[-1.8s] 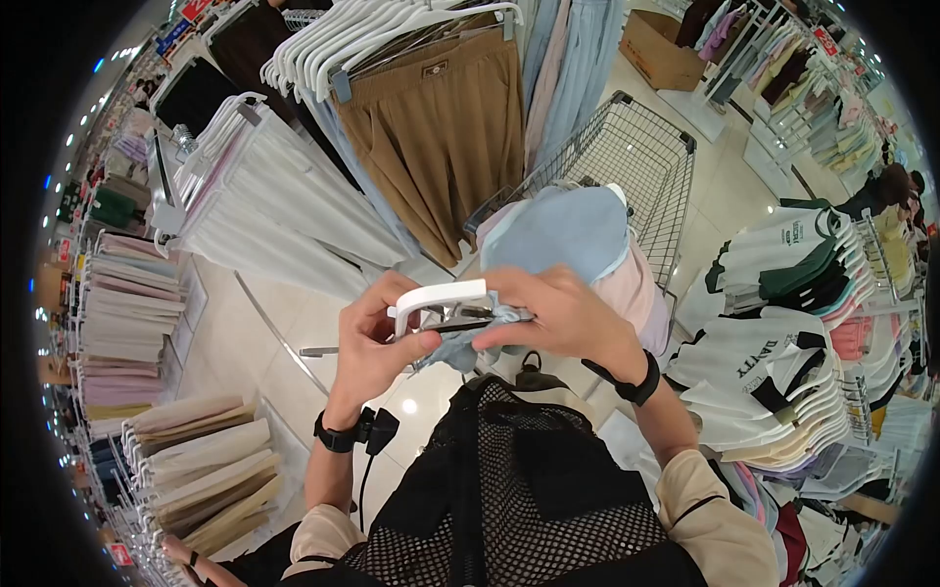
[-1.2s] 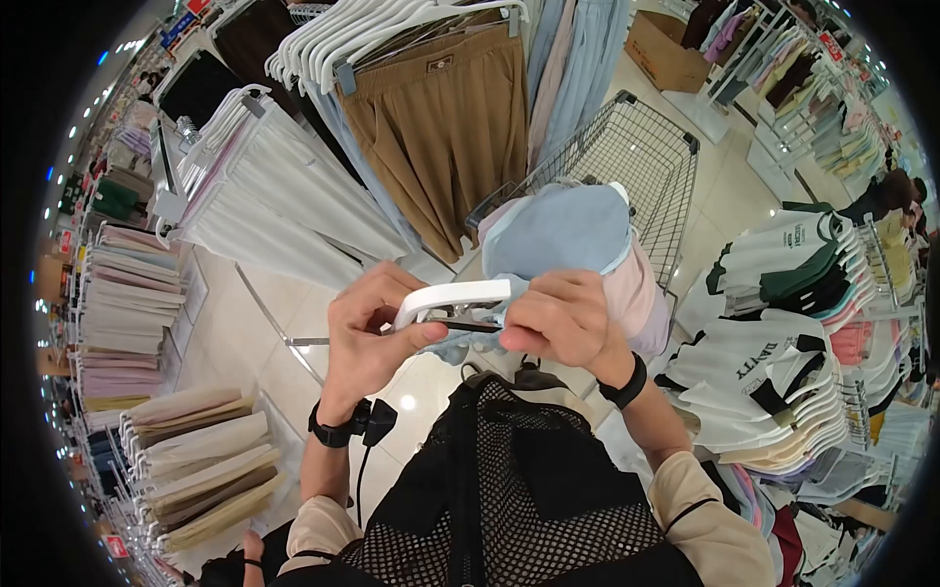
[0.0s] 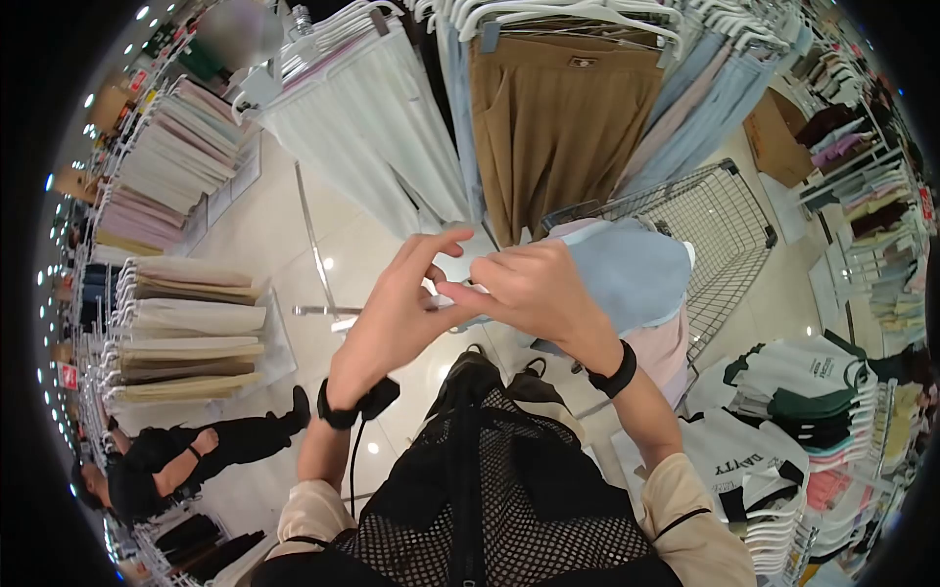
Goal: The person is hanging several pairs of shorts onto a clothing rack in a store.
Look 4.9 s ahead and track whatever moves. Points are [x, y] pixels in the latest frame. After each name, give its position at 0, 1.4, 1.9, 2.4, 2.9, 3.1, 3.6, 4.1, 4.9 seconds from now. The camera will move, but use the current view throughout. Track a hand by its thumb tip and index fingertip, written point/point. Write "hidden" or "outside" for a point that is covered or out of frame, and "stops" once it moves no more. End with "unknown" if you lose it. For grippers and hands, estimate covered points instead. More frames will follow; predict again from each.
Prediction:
light blue drawstring shorts: [458, 270] [329, 136] [317, 136] [374, 161] stops
white clip hanger: [438, 293] [323, 72] [311, 70] [307, 58] stops
gray-blue shorts with white waistband: [629, 271] [629, 271] [629, 271] [629, 271] [639, 268] [662, 267] [774, 266] [704, 255] [395, 259]
left hand: [462, 310]/[471, 238] [247, 123]/[246, 123] [305, 159]/[298, 154] [456, 274]/[462, 263] [569, 271]/[571, 267] [605, 256]/[607, 253] [729, 275]/[741, 230] [681, 190]/[660, 169] [367, 199]/[369, 183]
right hand: [451, 289]/[497, 283] [359, 11]/[377, 26] [347, 54]/[359, 20] [658, 276]/[656, 274] [683, 250]/[684, 253] [693, 255]/[696, 252] [772, 257]/[774, 242] [708, 295]/[709, 236] [614, 331]/[628, 304]

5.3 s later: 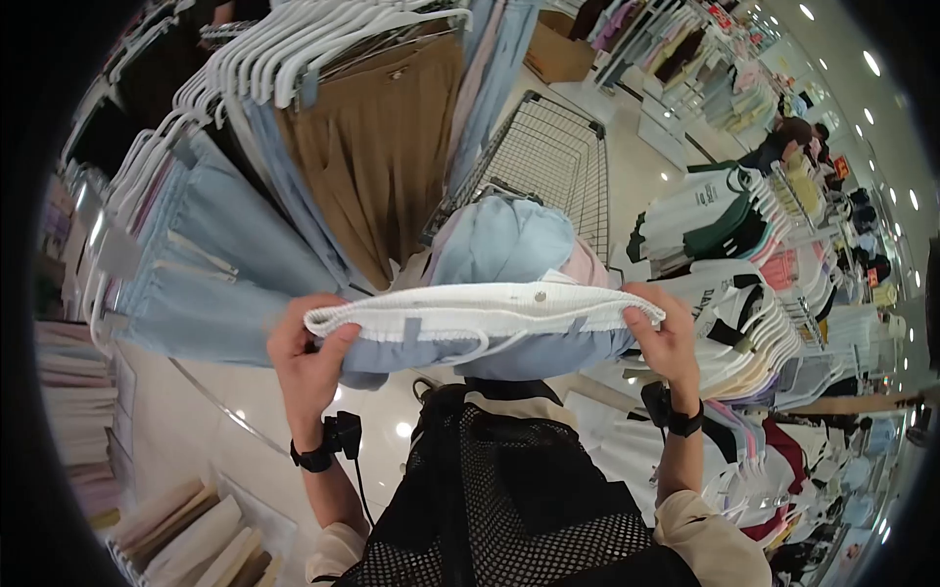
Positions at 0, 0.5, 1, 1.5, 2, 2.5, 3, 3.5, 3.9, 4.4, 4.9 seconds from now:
gray-blue shorts with white waistband: [485, 326] [536, 311] [508, 305] [517, 305] [512, 300] [513, 293] [456, 347] [449, 350] [453, 347] [466, 347] [468, 355]
white clip hanger: hidden hidden [514, 217] [509, 216] [539, 179] [571, 190] [495, 257] [468, 305] [467, 298] [481, 247] [478, 254]
left hand: [354, 325]/[340, 306] [545, 255]/[554, 236] [518, 195]/[506, 194] [515, 200]/[506, 200] [517, 198]/[510, 192] [532, 235]/[509, 187] [456, 289]/[456, 262] [438, 288]/[441, 276] [440, 283]/[446, 269] [458, 285]/[455, 277] [472, 302]/[465, 282]
right hand: [622, 311]/[622, 296] [612, 252]/[608, 254] [530, 216]/[537, 208] [522, 220]/[525, 222] [556, 183]/[561, 188] [642, 246]/[630, 249] [577, 311]/[568, 318] [553, 317]/[549, 307] [528, 327]/[521, 294] [519, 313]/[512, 317] [483, 290]/[480, 229]

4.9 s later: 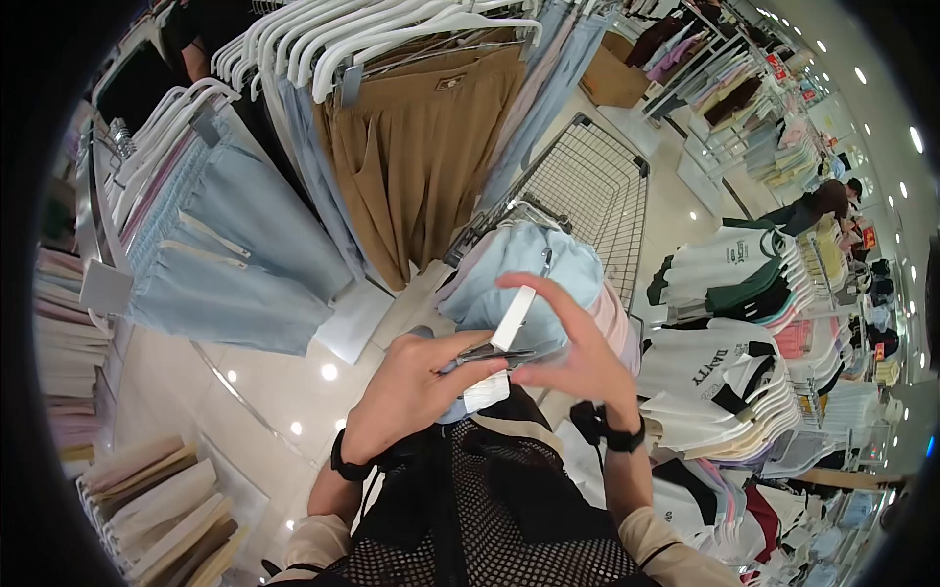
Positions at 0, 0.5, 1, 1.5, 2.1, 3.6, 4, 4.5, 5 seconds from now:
gray-blue shorts with white waistband: [476, 393] [451, 367] [479, 371] [487, 366] [495, 354] [500, 347] [452, 326] [443, 320] [442, 317]
white clip hanger: [514, 323] [560, 318] [549, 325] [545, 326] [550, 301] [532, 295] [495, 261] [485, 246] [444, 244]
left hand: [498, 371]/[493, 344] [459, 370]/[455, 327] [487, 370]/[472, 354] [502, 378]/[466, 351] [502, 363]/[492, 327] [498, 334]/[487, 302] [465, 296]/[425, 267] [400, 262]/[381, 264] [306, 259]/[326, 259]
right hand: [512, 361]/[520, 293] [542, 347]/[560, 326] [549, 357]/[576, 346] [545, 357]/[565, 352] [542, 326]/[561, 334] [587, 323]/[587, 303] [545, 336]/[534, 318] [491, 291]/[468, 271] [524, 332]/[518, 297]

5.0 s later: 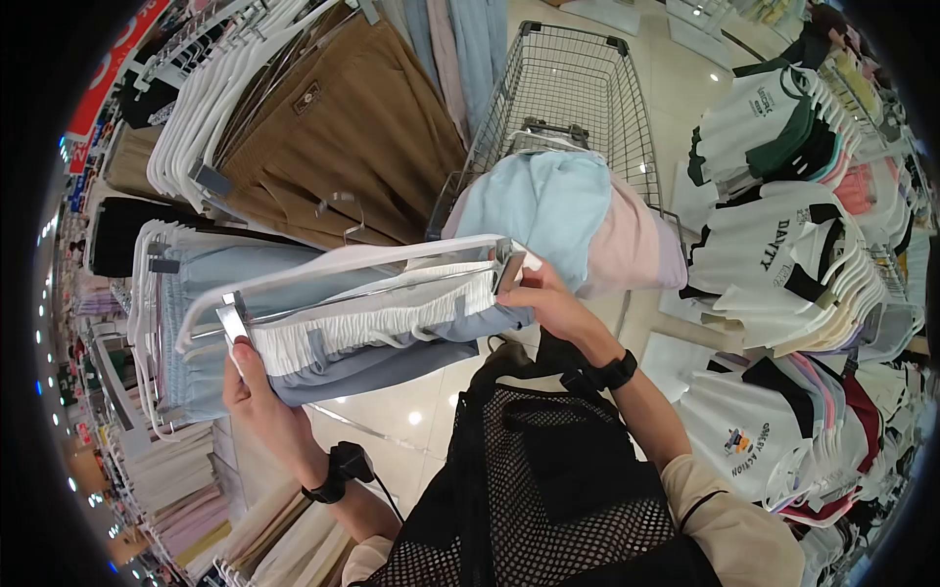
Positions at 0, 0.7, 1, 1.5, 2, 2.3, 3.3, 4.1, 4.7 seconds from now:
gray-blue shorts with white waistband: [382, 330] [440, 323] [444, 361] [435, 387] [450, 369] [461, 355] [459, 327] [464, 335] [477, 337]
white clip hanger: [360, 257] [414, 266] [420, 314] [410, 350] [394, 345] [394, 349] [377, 320] [369, 321] [404, 324]
left hand: [234, 349]/[257, 334] [338, 364]/[355, 373] [341, 386]/[321, 346] [384, 432]/[393, 357] [372, 393]/[351, 378] [378, 379]/[358, 374] [361, 344]/[350, 315] [349, 354]/[347, 327] [392, 350]/[379, 307]
right hand: [498, 298]/[484, 260] [491, 253]/[481, 250] [398, 378]/[430, 349] [391, 417]/[414, 384] [394, 387]/[395, 346] [389, 346]/[398, 329] [388, 316]/[385, 299] [397, 348]/[411, 334] [399, 352]/[374, 291]

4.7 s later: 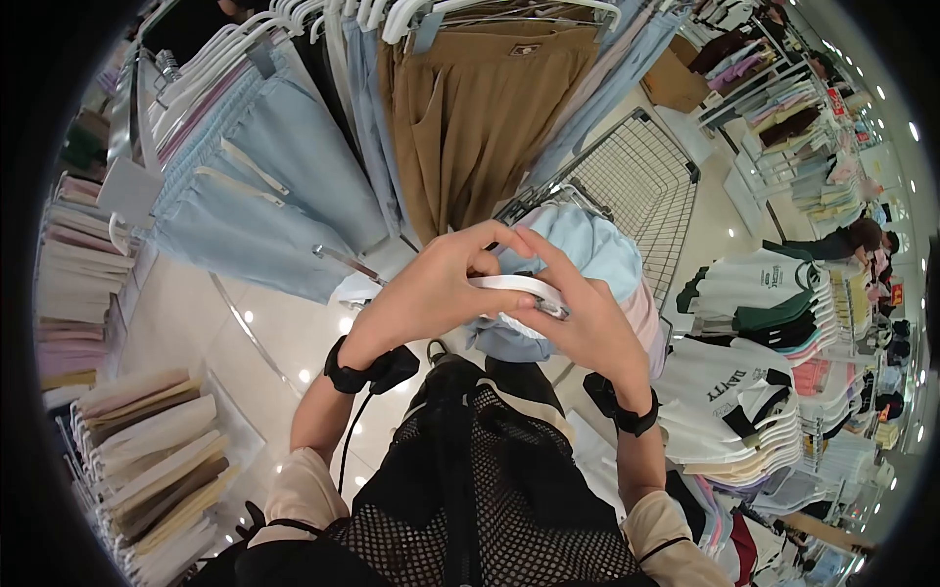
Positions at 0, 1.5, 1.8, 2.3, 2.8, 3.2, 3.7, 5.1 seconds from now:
gray-blue shorts with white waistband: [507, 335] [323, 267] [314, 243] [296, 220] [275, 210] [291, 220] stops
white clip hanger: [499, 288] [263, 164] [240, 146] [202, 126] [184, 124] [200, 128] stops
light blue drawstring shorts with tag: [580, 252] [580, 252] [580, 252] [580, 252] [580, 252] [580, 252] [615, 249] [727, 230]
left hand: [526, 305]/[521, 262] [155, 283]/[172, 255] [143, 267]/[151, 233] [134, 247]/[143, 220] [190, 232]/[192, 241] [410, 350]/[405, 328] [597, 228]/[597, 208] [684, 299]/[682, 236]
right hand: [515, 310]/[525, 246] [392, 124]/[392, 130] [392, 83]/[396, 84] [250, 62]/[270, 54] [269, 86]/[278, 41] [557, 320]/[553, 295] [633, 224]/[634, 235] [722, 260]/[717, 244]

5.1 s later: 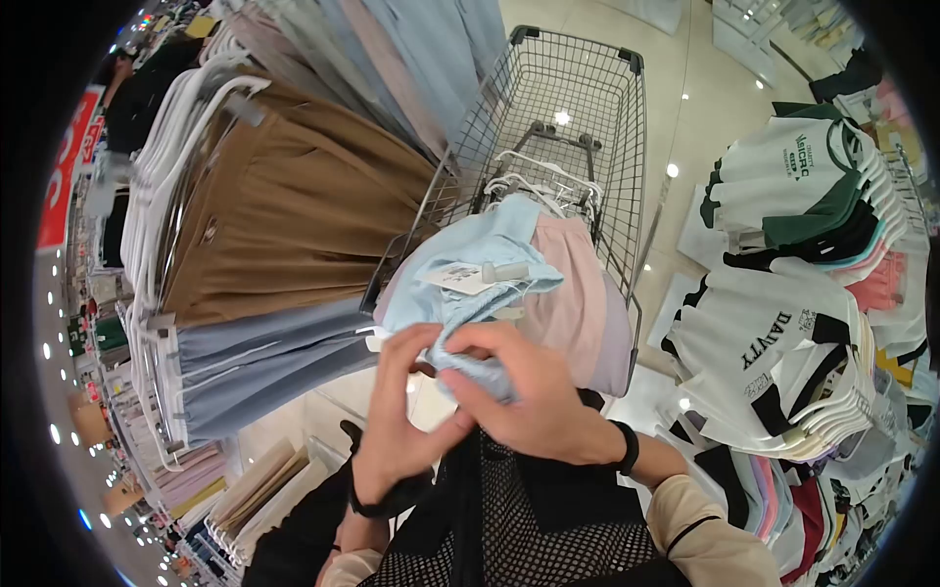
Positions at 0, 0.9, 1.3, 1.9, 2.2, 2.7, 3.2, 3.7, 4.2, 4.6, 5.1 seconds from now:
light blue drawstring shorts with tag: [470, 301] [344, 463] [374, 482] [472, 395] [489, 348] [484, 411] [480, 406] [492, 344] [498, 441] [495, 494] [463, 488]
white clip hanger: [551, 167] [551, 167] [551, 167] [551, 167] [551, 167] [545, 164] [547, 146] [535, 172] [474, 467] outside [381, 581]
left hand: [467, 412]/[428, 326] [250, 533]/[242, 519] [254, 530]/[251, 518] [336, 442]/[326, 425] [406, 287]/[400, 278] [422, 271]/[409, 288] [427, 277]/[416, 284] [451, 293]/[442, 285] [460, 545]/[448, 545] outside outside
right hand: [451, 384]/[452, 343] [323, 572]/[317, 563] outside [525, 445]/[535, 435] [548, 169]/[553, 168] [541, 178]/[561, 168] [542, 150]/[549, 149] [558, 185]/[569, 186] [523, 484]/[528, 470] outside/[492, 565] outside/[371, 570]

